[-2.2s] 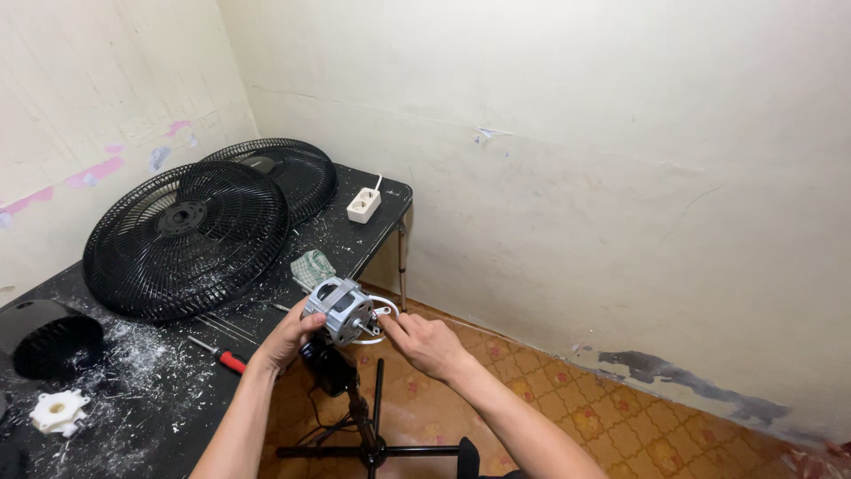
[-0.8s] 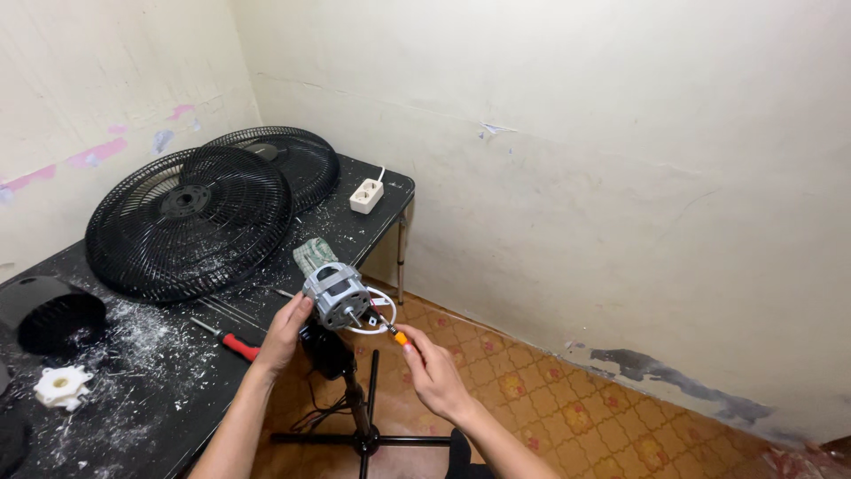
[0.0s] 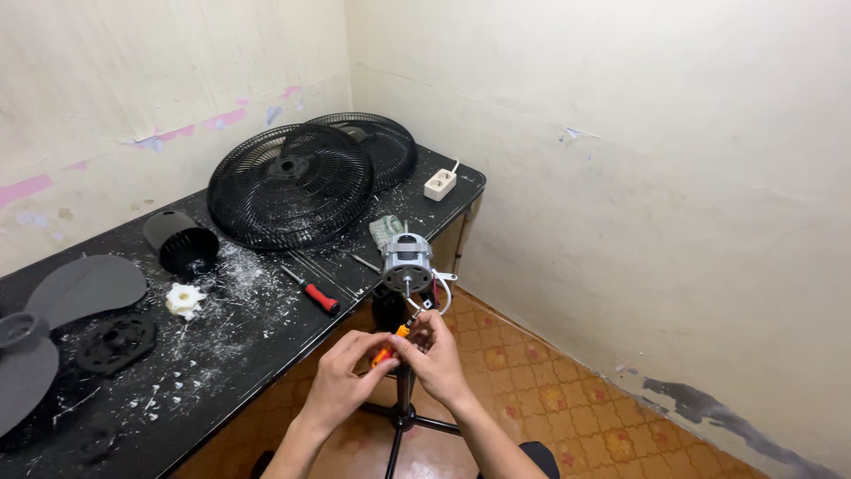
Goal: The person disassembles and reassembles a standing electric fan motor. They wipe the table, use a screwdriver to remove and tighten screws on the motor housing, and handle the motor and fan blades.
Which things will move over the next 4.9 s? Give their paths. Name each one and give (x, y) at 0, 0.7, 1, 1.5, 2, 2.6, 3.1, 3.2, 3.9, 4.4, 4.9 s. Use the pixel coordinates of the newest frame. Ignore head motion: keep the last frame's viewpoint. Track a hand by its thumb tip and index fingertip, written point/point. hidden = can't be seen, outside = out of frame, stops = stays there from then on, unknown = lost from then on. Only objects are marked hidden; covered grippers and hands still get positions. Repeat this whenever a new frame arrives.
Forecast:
small orange and red screwdriver: (391, 346) (234, 348) (236, 338) (242, 344) (250, 346) stops
silver fan motor on black stand: (407, 262) (400, 261) (392, 259) (400, 256) (395, 255) (397, 265) (422, 262) (422, 263) (435, 261) stops
left hand: (394, 363)/(388, 336) (242, 347)/(212, 337) (247, 344)/(231, 323) (256, 340)/(240, 333) (341, 331)/(332, 311) (407, 318)/(398, 292) (436, 312)/(422, 290) (437, 309)/(423, 288) (443, 299)/(411, 237) (443, 297)/(419, 243) (445, 294)/(423, 241)
right hand: (395, 339)/(406, 329) (413, 270)/(414, 250) (398, 264)/(393, 239) (396, 270)/(401, 241) (423, 267)/(421, 241) (454, 317)/(452, 298) (431, 326)/(443, 293) (437, 316)/(442, 290) (460, 305)/(458, 292) (476, 300)/(479, 299) (467, 300)/(493, 273)

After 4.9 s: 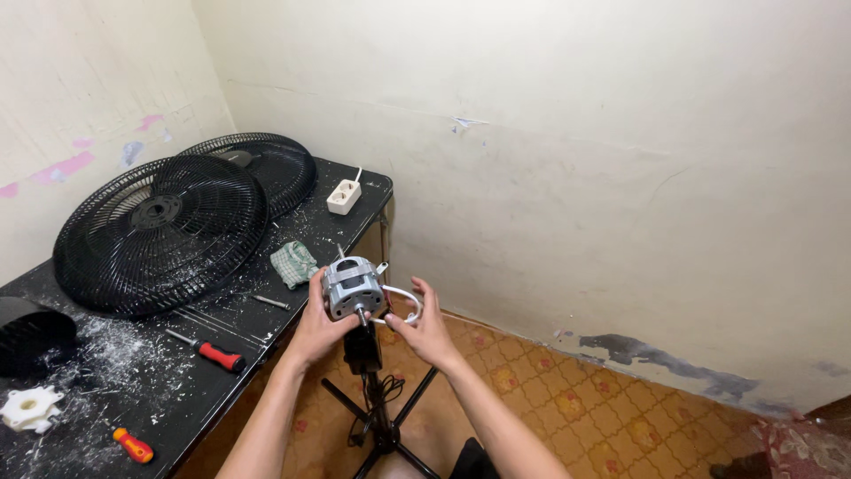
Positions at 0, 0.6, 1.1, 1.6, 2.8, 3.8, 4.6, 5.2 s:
left hand: (362, 319)/(329, 266) (355, 318)/(329, 268) (351, 323)/(334, 274) (356, 316)/(329, 276) (388, 349)/(374, 333) (393, 347)/(365, 327) (382, 342)/(362, 318) (379, 351)/(352, 319)
right hand: (390, 318)/(411, 282) (400, 331)/(398, 307) (386, 294)/(368, 262) (403, 353)/(379, 308) (414, 313)/(413, 299) (374, 309)/(374, 277) (344, 315)/(327, 267) (347, 312)/(341, 257)

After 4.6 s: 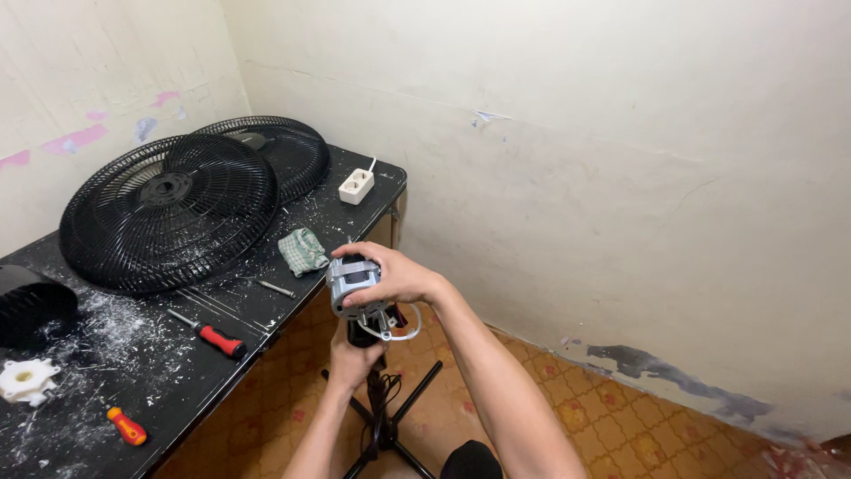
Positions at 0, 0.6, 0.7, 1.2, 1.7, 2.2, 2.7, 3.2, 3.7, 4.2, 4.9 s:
white plastic gearbox housing: (28, 381) (28, 381) (28, 381) (28, 381) (28, 381) (28, 381) (28, 381) (28, 381) (28, 381) (38, 368) (54, 343)
left hand: (386, 338)/(368, 311) (383, 347)/(357, 312) (351, 363)/(340, 332) outside outside outside outside outside (13, 422)/outside (67, 381)/(8, 372) (83, 352)/(31, 339)
right hand: (350, 307)/(335, 256) (353, 304)/(350, 247) (357, 304)/(355, 244) (215, 378)/(209, 362) (123, 400)/(130, 370) (112, 412)/(125, 367) (120, 401)/(135, 360) (145, 375)/(144, 355) (143, 358)/(141, 347) (148, 358)/(147, 352) (159, 348)/(154, 341)

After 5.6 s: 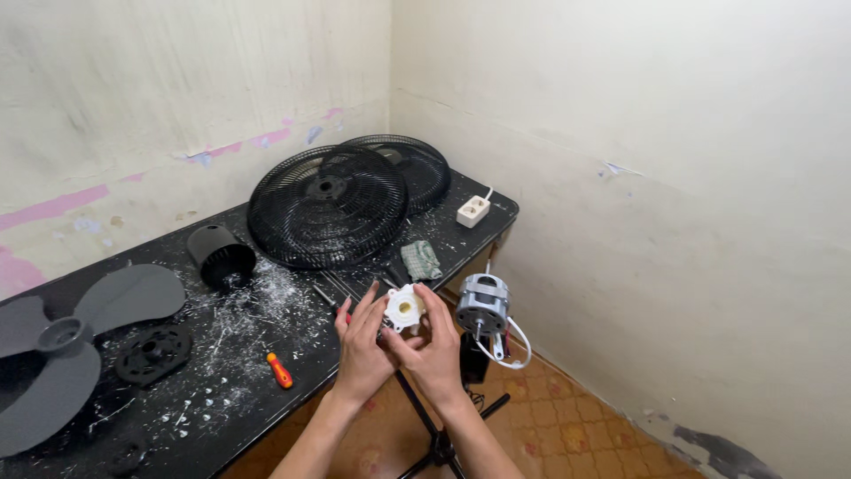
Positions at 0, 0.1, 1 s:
white plastic gearbox housing: (404, 307) (428, 310) (457, 301)
left hand: (413, 338)/(389, 294) (425, 350)/(411, 299) (453, 318)/(449, 286)
right hand: (387, 330)/(417, 286) (413, 331)/(440, 288) (551, 361)/(562, 339)

